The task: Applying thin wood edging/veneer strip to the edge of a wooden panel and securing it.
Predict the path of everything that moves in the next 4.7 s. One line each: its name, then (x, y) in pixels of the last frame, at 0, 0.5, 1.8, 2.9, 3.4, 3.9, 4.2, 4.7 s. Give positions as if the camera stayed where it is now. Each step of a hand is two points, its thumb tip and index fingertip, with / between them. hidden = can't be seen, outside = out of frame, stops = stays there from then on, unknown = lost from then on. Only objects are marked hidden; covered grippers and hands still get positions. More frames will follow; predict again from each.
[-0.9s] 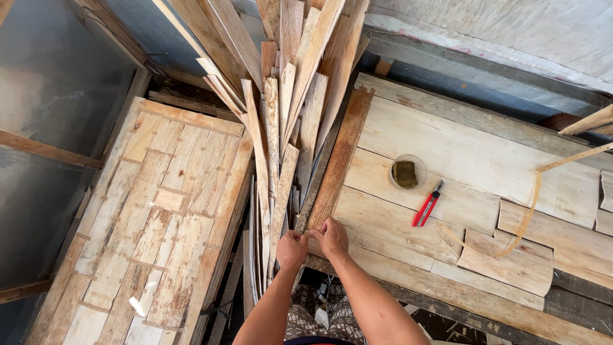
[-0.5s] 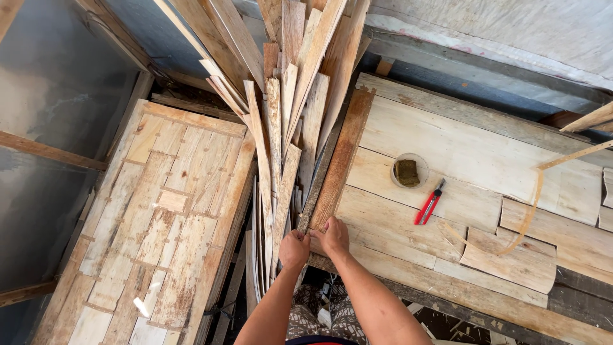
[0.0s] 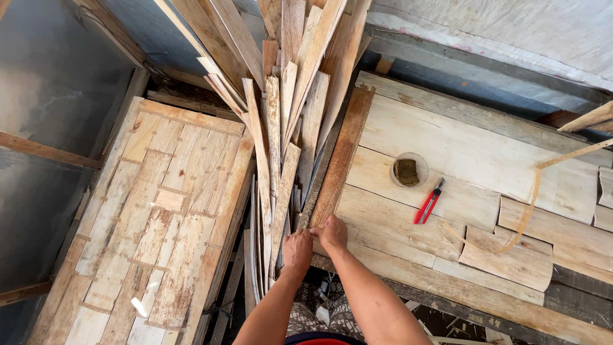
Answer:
short strip of tan paper tape: (307, 232) (306, 232) (309, 233) (374, 248) (413, 252) (417, 253) (410, 247) (402, 242)
left hand: (311, 237)/(308, 238) (302, 235)/(298, 239) (303, 236)/(305, 236) (372, 249)/(371, 247) (404, 255)/(403, 252) (406, 254)/(403, 252) (401, 249)/(398, 247) (400, 245)/(398, 245)
right hand: (310, 230)/(327, 228) (310, 231)/(327, 225) (320, 227)/(327, 228) (380, 245)/(380, 246) (428, 260)/(426, 254) (431, 263)/(429, 256) (429, 258)/(429, 256) (452, 253)/(462, 246)

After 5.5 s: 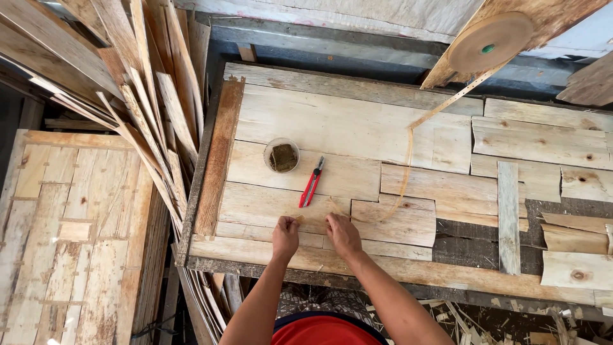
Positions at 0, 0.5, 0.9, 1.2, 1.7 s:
short strip of tan paper tape: (300, 218) (300, 222) (292, 212) (295, 213) (309, 233)
left hand: (294, 221)/(294, 223) (292, 218)/(293, 218) (289, 214)/(290, 215) (290, 215)/(291, 216) (301, 235)/(299, 235)
right hand: (327, 229)/(328, 222) (315, 238)/(314, 237) (298, 266)/(299, 263) (322, 232)/(320, 228) (318, 240)/(325, 236)

